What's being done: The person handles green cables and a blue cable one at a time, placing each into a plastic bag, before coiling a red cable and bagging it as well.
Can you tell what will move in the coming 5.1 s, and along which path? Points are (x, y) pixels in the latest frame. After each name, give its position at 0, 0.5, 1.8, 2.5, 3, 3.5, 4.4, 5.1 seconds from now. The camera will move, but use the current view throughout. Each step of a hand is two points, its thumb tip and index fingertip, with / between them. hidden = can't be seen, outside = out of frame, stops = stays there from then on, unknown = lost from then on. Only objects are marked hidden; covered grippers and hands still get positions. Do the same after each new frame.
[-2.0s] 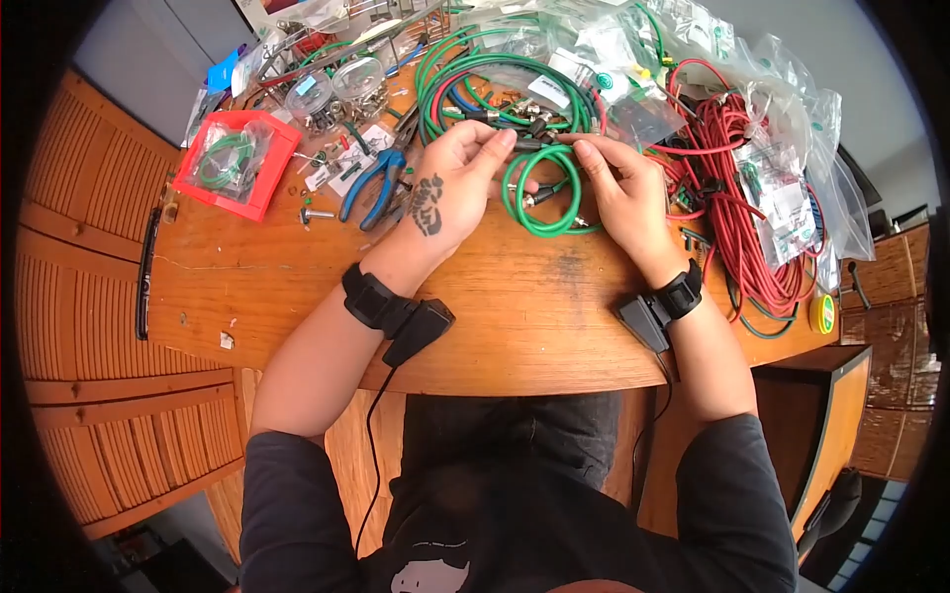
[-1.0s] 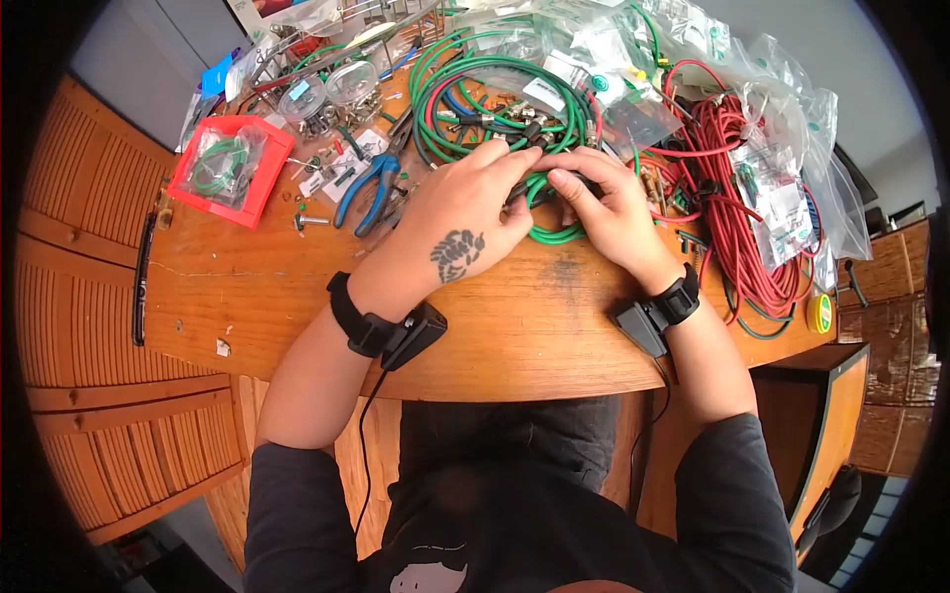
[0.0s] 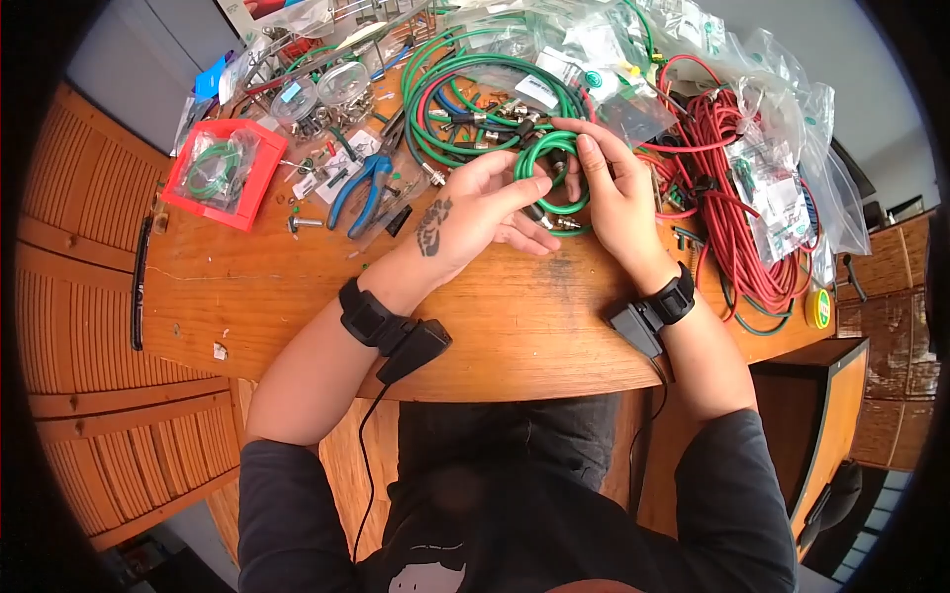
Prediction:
short green coiled cable: (554, 172) (532, 151) (511, 124) (449, 99) (441, 98) (466, 103) (482, 119) (488, 155)
clear plastic bag with label: hidden hidden (602, 43) (644, 43) (530, 223) (522, 233) (546, 198) (560, 207)
left hand: (540, 181)/(547, 175) (520, 155)/(527, 155) (495, 135)/(503, 143) (439, 112)/(446, 127) (430, 105)/(443, 115) (456, 111)/(461, 121) (468, 121)/(465, 133) (475, 152)/(468, 159)
right hand: (579, 142)/(556, 127) (582, 137)/(553, 115) (630, 34)/(632, 6) (742, 21)/outside (596, 146)/(579, 134) (552, 211)/(541, 182) (590, 183)/(586, 175) (595, 178)/(597, 172)

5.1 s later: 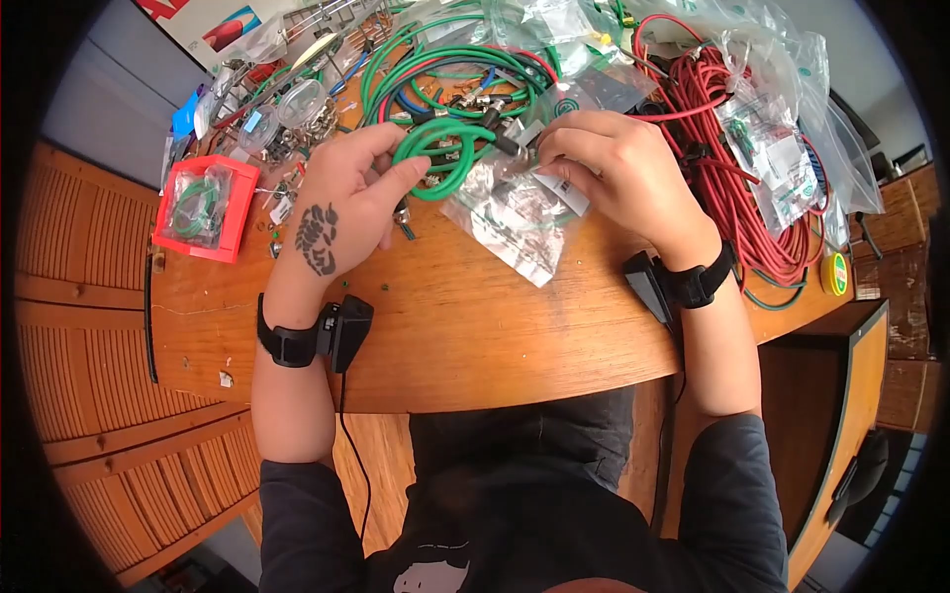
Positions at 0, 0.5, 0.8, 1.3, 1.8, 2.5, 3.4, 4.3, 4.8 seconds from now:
short green coiled cable: (438, 157) (453, 216) (460, 205) (489, 169) (491, 216) (504, 196) (528, 180) (526, 190) (497, 209)
clear plastic bag with label: (528, 200) (526, 213) (534, 214) (532, 153) (511, 197) (499, 169) (520, 152) (528, 159) (502, 182)
left hand: (422, 157)/(419, 165) (448, 199)/(424, 217) (452, 182)/(441, 203) (462, 147)/(470, 174) (471, 209)/(483, 201) (467, 165)/(466, 147) (476, 164)/(476, 131) (456, 149)/(440, 111) (456, 146)/(453, 135)
right hand: (564, 163)/(564, 156) (542, 206)/(527, 195) (538, 206)/(524, 194) (563, 109)/(599, 43) (535, 152)/(493, 124) (522, 158)/(503, 89) (539, 140)/(534, 68) (536, 132)/(529, 81) (512, 159)/(509, 86)

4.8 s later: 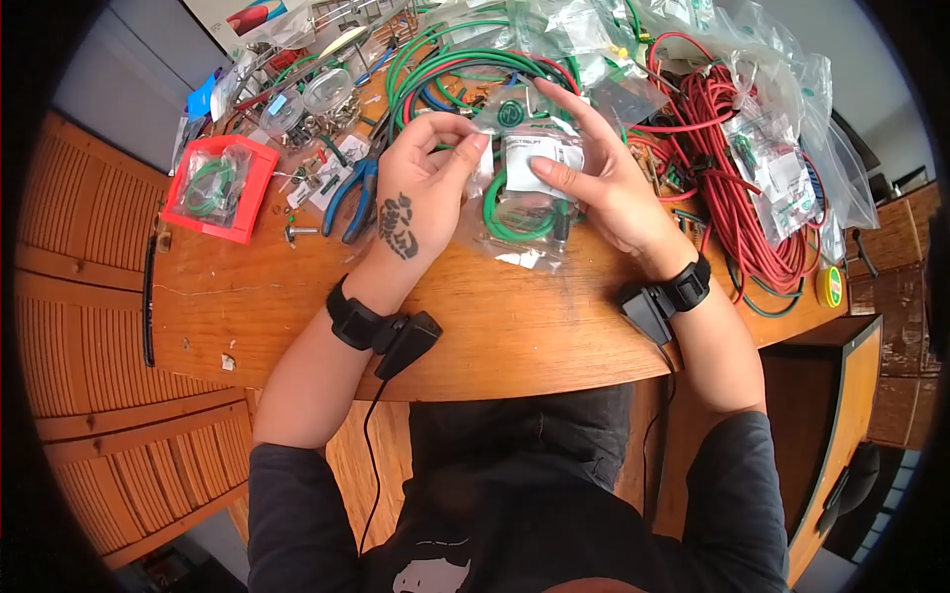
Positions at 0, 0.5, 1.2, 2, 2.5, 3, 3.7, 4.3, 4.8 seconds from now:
short green coiled cable: (521, 203) (512, 166) (505, 157) (537, 174) (517, 190) (177, 174) (202, 185) stops
clear plastic bag with label: (527, 178) (520, 141) (513, 134) (535, 140) (523, 155) (155, 156) (201, 176) (189, 181) (189, 181)
dark teal cable: (478, 56) (478, 56) (478, 56) (478, 56) (478, 56) (478, 56) (478, 56) (494, 55) (503, 21)
left hand: (486, 141)/(482, 131) (476, 135)/(474, 116) (470, 131)/(460, 112) (492, 174)/(493, 156) (513, 171)/(513, 144) (159, 164)/(159, 180) (178, 177)/(169, 195) (395, 119)/(374, 102) (399, 85)/(387, 68)
right hand: (541, 156)/(538, 90) (578, 128)/(562, 68) (544, 162)/(543, 92) (574, 130)/(535, 117) (558, 144)/(523, 128) (579, 140)/(532, 107) (594, 129)/(553, 94) (611, 114)/(587, 95) (578, 123)/(581, 116)

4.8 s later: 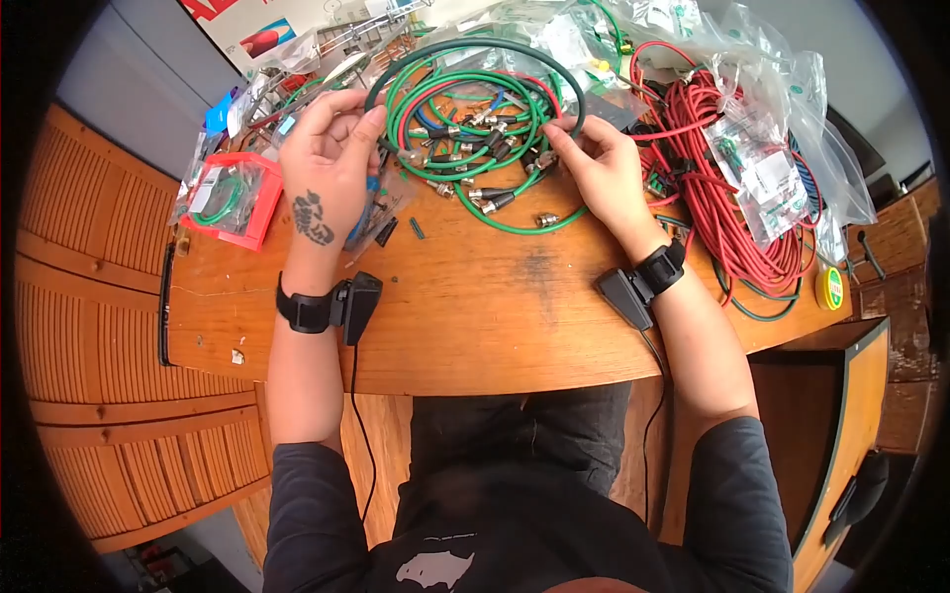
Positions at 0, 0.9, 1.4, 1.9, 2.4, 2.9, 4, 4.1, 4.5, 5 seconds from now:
dark teal cable: (478, 46) (483, 119) (514, 91) (494, 126) (506, 183) (513, 208) (477, 169) (477, 168) (470, 165) (469, 158)
clear plastic bag with label: hidden hidden hidden hidden hidden hidden (474, 42) (474, 42) (442, 25) (439, 62)
left hand: (381, 110)/(372, 95) (465, 159)/(478, 151) (476, 166)/(485, 159) (428, 139)/(437, 127) (465, 158)/(483, 134) (488, 188)/(505, 160) (461, 163)/(447, 164) (461, 162)/(445, 164) (452, 161)/(443, 161) (443, 148)/(434, 140)
right hand: (552, 136)/(557, 129) (536, 155)/(506, 143) (534, 138)/(506, 138) (556, 122)/(522, 117) (528, 149)/(512, 147) (523, 157)/(505, 177) (520, 104)/(512, 96) (501, 48)/(492, 30) outside (528, 28)/outside

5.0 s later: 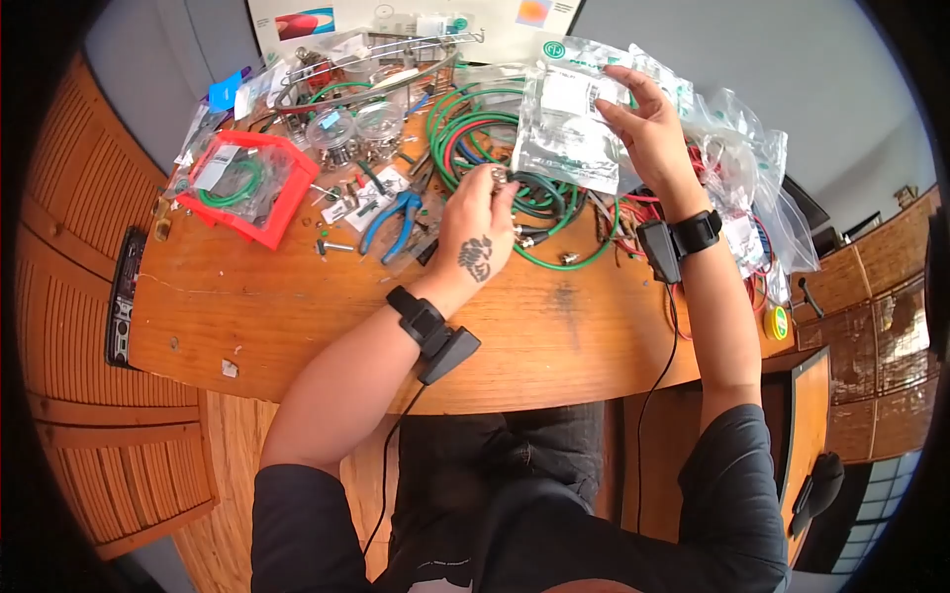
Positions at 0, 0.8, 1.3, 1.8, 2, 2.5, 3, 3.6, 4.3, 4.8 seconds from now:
dark teal cable: (534, 197) (530, 180) (538, 187) (529, 182) (530, 183) (530, 182) (530, 183) (531, 184) (526, 182) (516, 177)
clear plastic bag with label: (572, 119) (580, 143) (479, 88) stops
clear plastic bag with label: (586, 61) (586, 61) (593, 61) (646, 72) (651, 76) (658, 82) stops
clear plastic bag with label: hidden hidden (573, 91) (573, 91) (573, 91) (564, 87) (557, 18) (560, 66) (584, 84) (595, 107)
clear plastic bag with label: hidden hidden hidden hidden hidden hidden hidden hidden (579, 52) (598, 125)
left hand: (513, 183)/(502, 174) (508, 173)/(495, 166) (519, 181)/(505, 169) (511, 176)/(499, 169) (514, 178)/(501, 170) (510, 177)/(498, 169) (511, 176)/(501, 172) (511, 179)/(502, 172) (508, 174)/(498, 176) (494, 175)/(487, 177)
right hand: (606, 102)/(609, 68) (601, 137)/(598, 106) (590, 72)/(605, 50) (672, 71)/(685, 51) (669, 94)/(682, 71) (576, 75)/(571, 61) (588, 14)/outside (544, 69)/(526, 52) (631, 21)/(610, 11) (609, 95)/(607, 55)

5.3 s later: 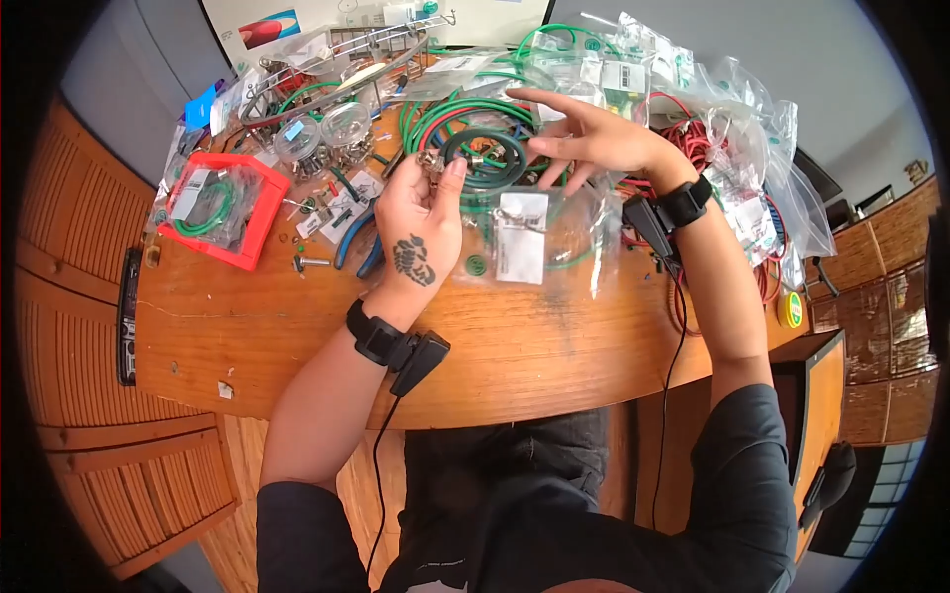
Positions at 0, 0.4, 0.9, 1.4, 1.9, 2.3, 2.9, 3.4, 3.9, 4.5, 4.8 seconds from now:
dark teal cable: (484, 159) (502, 175) (511, 191) (520, 206) (520, 231) (539, 235) (542, 217) (543, 228) (541, 224) (543, 229) (552, 227)
clear plastic bag with label: (534, 237) (526, 262) (536, 234) (534, 238) (536, 254) (544, 246) (541, 219) (538, 224) (538, 227) (541, 229) (554, 233)
left hand: (458, 160)/(455, 164) (480, 173)/(467, 196) (487, 191)/(477, 168) (499, 205)/(496, 181) (498, 218)/(494, 196) (527, 251)/(525, 223) (509, 204)/(511, 207) (521, 206)/(518, 190) (517, 207)/(523, 181) (492, 224)/(513, 196) (506, 223)/(520, 198)
right hand: (537, 153)/(516, 99) (588, 262)/(553, 180) (577, 194)/(561, 167) (566, 203)/(553, 166) (565, 212)/(546, 169) (593, 205)/(548, 150) (579, 179)/(542, 160) (579, 189)/(530, 173) (559, 200)/(527, 178) (542, 218)/(533, 171) (532, 225)/(538, 178)

